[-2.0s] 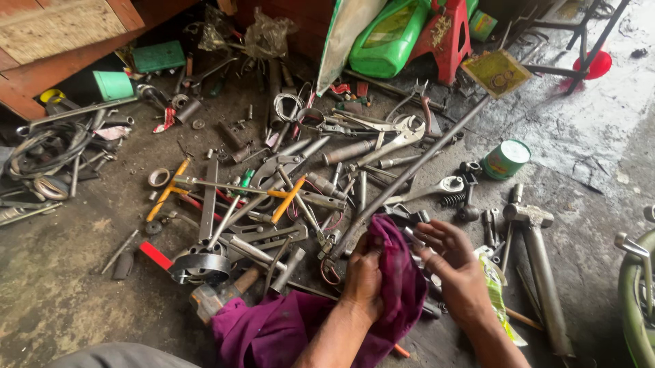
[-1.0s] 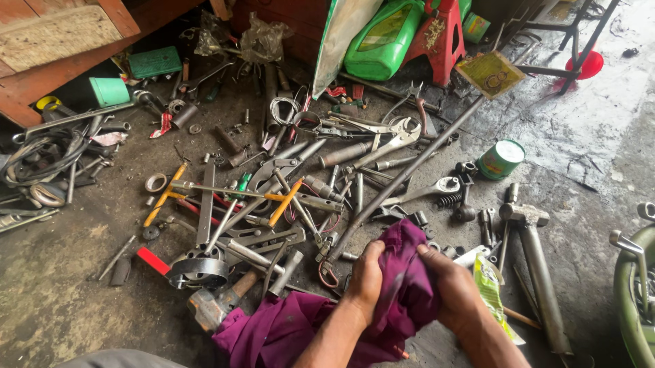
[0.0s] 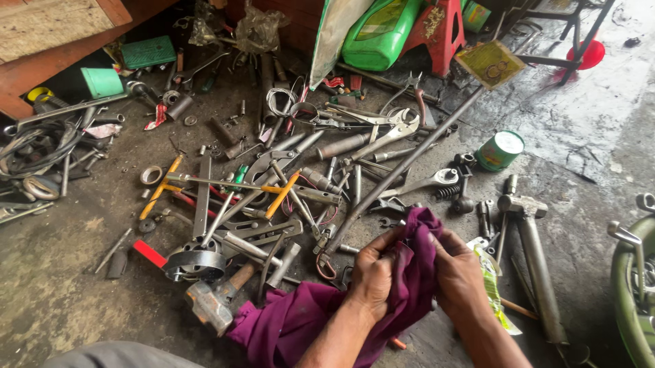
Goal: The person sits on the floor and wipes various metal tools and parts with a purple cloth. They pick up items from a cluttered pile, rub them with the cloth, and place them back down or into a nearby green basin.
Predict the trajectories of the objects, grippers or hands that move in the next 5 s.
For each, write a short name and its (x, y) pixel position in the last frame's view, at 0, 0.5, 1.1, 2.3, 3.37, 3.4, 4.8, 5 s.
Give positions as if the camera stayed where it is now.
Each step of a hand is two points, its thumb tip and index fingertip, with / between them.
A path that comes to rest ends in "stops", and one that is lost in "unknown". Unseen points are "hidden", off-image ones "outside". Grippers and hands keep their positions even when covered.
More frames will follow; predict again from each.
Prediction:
purple cloth: (338, 305) (337, 307) (328, 312) (354, 300) (334, 316) (334, 316) (331, 318) (330, 320)
small silver metal pin: hidden hidden hidden (422, 228) (387, 234) (388, 236) (398, 249) (403, 252)
left hand: (402, 247)/(407, 230) (400, 243)/(415, 242) (397, 244)/(403, 240) (367, 229)/(362, 214) (383, 230)/(392, 234) (385, 231)/(394, 235) (400, 245)/(403, 249) (407, 249)/(403, 249)
right hand: (428, 238)/(422, 230) (417, 252)/(414, 236) (411, 245)/(402, 245) (441, 231)/(431, 225) (418, 246)/(421, 237) (418, 246)/(423, 234) (420, 254)/(418, 247) (422, 255)/(421, 246)

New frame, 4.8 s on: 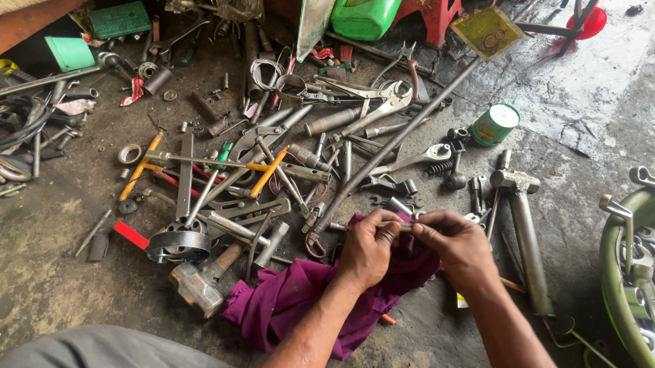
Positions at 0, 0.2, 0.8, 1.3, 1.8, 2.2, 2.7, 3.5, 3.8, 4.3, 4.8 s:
small silver metal pin: (396, 226) (401, 229) (397, 227) (396, 228) (395, 228) (395, 228) (395, 229) (404, 226) (405, 229) (399, 243) (392, 229)
left hand: (398, 222)/(401, 227) (406, 226)/(401, 226) (401, 221)/(397, 229) (395, 211)/(392, 222) (407, 228)/(399, 222) (400, 218)/(391, 242) (391, 221)/(389, 222) (394, 212)/(403, 230) (401, 225)/(399, 223) (399, 223)/(392, 234) (393, 222)/(397, 213)
right hand: (418, 231)/(416, 224) (420, 232)/(419, 223) (415, 235)/(415, 222) (405, 236)/(401, 221) (416, 233)/(410, 231) (414, 236)/(409, 224) (411, 239)/(408, 233) (416, 236)/(415, 226) (421, 243)/(415, 232) (413, 258)/(407, 250) (409, 240)/(404, 229)

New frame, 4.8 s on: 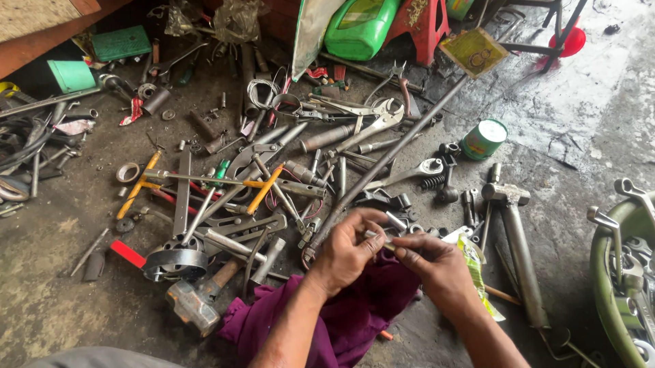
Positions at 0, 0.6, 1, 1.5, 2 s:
small silver metal pin: (382, 242) (389, 251) (369, 244) (381, 253) (373, 251)
left hand: (382, 235)/(386, 226) (393, 256)/(400, 245) (369, 224)/(367, 250) (390, 260)/(392, 256) (377, 232)/(375, 248)
right hand: (398, 253)/(393, 241) (406, 258)/(400, 252) (386, 266)/(383, 255) (396, 258)/(390, 256) (384, 268)/(386, 256)

